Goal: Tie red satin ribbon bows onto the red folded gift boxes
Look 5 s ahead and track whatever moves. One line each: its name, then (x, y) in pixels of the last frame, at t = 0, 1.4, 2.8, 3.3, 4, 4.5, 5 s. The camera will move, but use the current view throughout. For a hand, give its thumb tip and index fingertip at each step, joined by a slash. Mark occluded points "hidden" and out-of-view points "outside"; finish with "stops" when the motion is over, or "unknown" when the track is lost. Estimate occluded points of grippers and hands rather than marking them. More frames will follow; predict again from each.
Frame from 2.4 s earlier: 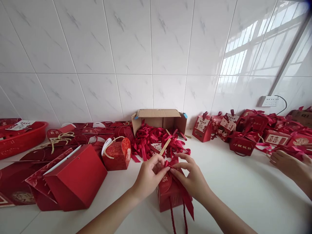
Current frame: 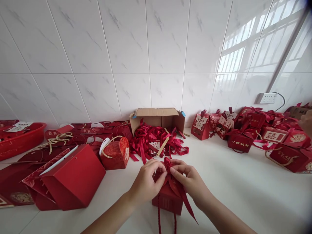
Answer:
red gift box with satin bow and cord handle: (168, 194) (169, 194) (170, 205) (167, 202) (169, 201) stops
left hand: (165, 171)/(165, 176) (160, 170)/(162, 174) (168, 182)/(165, 183) (165, 182)/(169, 180) (161, 179)/(163, 182) (165, 190)/(160, 188) (165, 183)/(159, 186)
right hand: (170, 166)/(166, 175) (168, 172)/(169, 176) (173, 175)/(168, 167) (178, 180)/(166, 186) (180, 180)/(167, 196) stops

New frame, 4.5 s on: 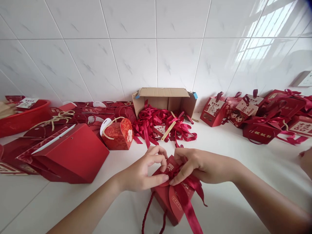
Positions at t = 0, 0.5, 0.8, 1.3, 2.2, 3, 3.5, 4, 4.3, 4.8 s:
red gift box with satin bow and cord handle: (173, 194) (173, 194) (174, 193) (175, 192) (176, 191) (175, 186) (174, 187) (174, 188) stops
left hand: (168, 180)/(163, 176) (169, 174)/(161, 175) (170, 177)/(164, 174) (172, 166)/(161, 171) (176, 165)/(165, 171) (176, 168)/(166, 170) (174, 161)/(161, 169) (175, 168)/(158, 170) (176, 170)/(162, 172) (176, 170)/(167, 172)
right hand: (184, 171)/(170, 185) (184, 170)/(172, 186) (186, 170)/(173, 187) (184, 171)/(173, 187) (183, 156)/(173, 150) (179, 160)/(174, 157) (178, 162)/(182, 165) (178, 155)/(186, 160) (180, 154)/(185, 158) (183, 159)/(175, 152)

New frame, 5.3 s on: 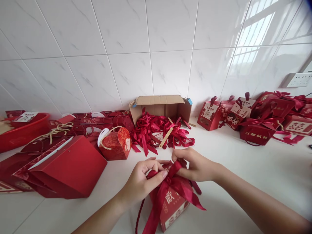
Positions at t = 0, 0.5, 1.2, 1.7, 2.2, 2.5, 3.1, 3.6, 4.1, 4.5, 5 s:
red gift box with satin bow and cord handle: (170, 198) (170, 198) (167, 196) (169, 200) (163, 198) (163, 193) (162, 195) (164, 192) stops
left hand: (167, 171)/(156, 181) (167, 172)/(149, 177) (158, 159)/(153, 176) (159, 175)/(152, 180) (165, 171)/(155, 173) (165, 168)/(159, 163) (166, 169)/(159, 163) (167, 169)/(160, 166) (165, 168)/(159, 168) (165, 167)/(159, 167) (159, 163)/(155, 165)
right hand: (178, 171)/(181, 169) (177, 168)/(183, 167) (177, 173)/(184, 171) (173, 173)/(184, 172) (171, 175)/(181, 175) (172, 170)/(181, 172) (174, 169)/(181, 169) (176, 169)/(181, 168) (169, 164)/(180, 164) (167, 162)/(180, 164) (177, 168)/(176, 165)

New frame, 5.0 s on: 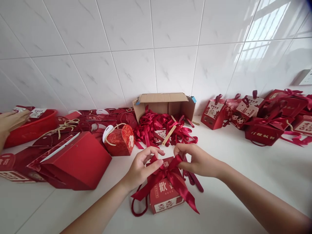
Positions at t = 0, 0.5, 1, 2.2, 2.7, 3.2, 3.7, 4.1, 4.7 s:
red gift box with satin bow and cord handle: (165, 187) (167, 186) (168, 189) (220, 145) (234, 130) stops
plain red folded gift box: (78, 161) (78, 161) (78, 161) (78, 161) (78, 161) (105, 167) (128, 172) (155, 161) (154, 171)
left hand: (162, 160)/(158, 162) (150, 146)/(152, 153) (152, 147)/(151, 155) (152, 150)/(152, 153) (146, 149)/(146, 148) unknown
right hand: (179, 165)/(179, 162) (168, 169)/(167, 159) (178, 170)/(179, 175) (216, 124)/(221, 129) (267, 93)/(262, 85) (194, 150)/(184, 145) (173, 151)/(168, 134) (167, 149)/(168, 145) (165, 150)/(164, 152)

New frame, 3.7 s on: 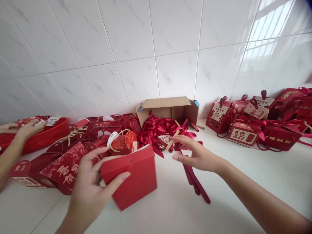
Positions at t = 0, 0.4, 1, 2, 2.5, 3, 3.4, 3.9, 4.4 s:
plain red folded gift box: (132, 178) (159, 167) (157, 178) (152, 191) (152, 191) (152, 192) (152, 193) (137, 180) (152, 195)
white wedding couple card tag: (164, 140) (164, 140) (164, 140) (162, 140) (183, 129) (186, 120) (170, 138) (144, 202) (143, 199)
dark red handle strap: hidden hidden hidden hidden (201, 123) (195, 153) stops
left hand: (134, 170)/(115, 152) (151, 155)/(142, 150) (147, 163)/(145, 170) (135, 173)/(140, 176) (136, 172)/(142, 175) (137, 172)/(141, 174) (137, 172)/(142, 172) (137, 175)/(139, 173) (137, 177)/(142, 166)
right hand: (176, 158)/(170, 140) (169, 157)/(170, 151) (167, 158)/(166, 159) (165, 133)/(164, 134) (186, 126)/(188, 115) (192, 122)/(189, 120) (173, 145)/(171, 139) (159, 205)/(143, 189) (151, 184)/(143, 177)

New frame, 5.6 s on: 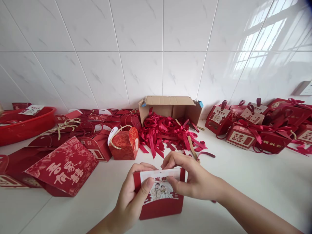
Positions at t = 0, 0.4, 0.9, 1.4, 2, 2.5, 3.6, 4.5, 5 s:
plain red folded gift box: (161, 196) (162, 195) (161, 193) (161, 194) (160, 193) (161, 193) (176, 221) (175, 220) (159, 200)
white wedding couple card tag: (160, 186) (161, 185) (160, 183) (160, 184) (160, 184) (160, 184) (181, 214) (181, 216) (161, 187)
dark red handle strap: (207, 154) hidden hidden hidden hidden hidden (169, 210) (164, 212) (170, 198)
left hand: (150, 178)/(152, 174) (154, 176)/(152, 172) (153, 176)/(150, 173) (152, 176)/(151, 173) (153, 176)/(151, 173) (152, 176)/(151, 172) (159, 215)/(165, 200) (158, 215)/(167, 199) (151, 186)/(155, 179)
right hand: (170, 181)/(169, 175) (181, 160)/(177, 155) (200, 166)/(197, 160) (202, 144)/(199, 148) (197, 159)/(199, 157) unknown

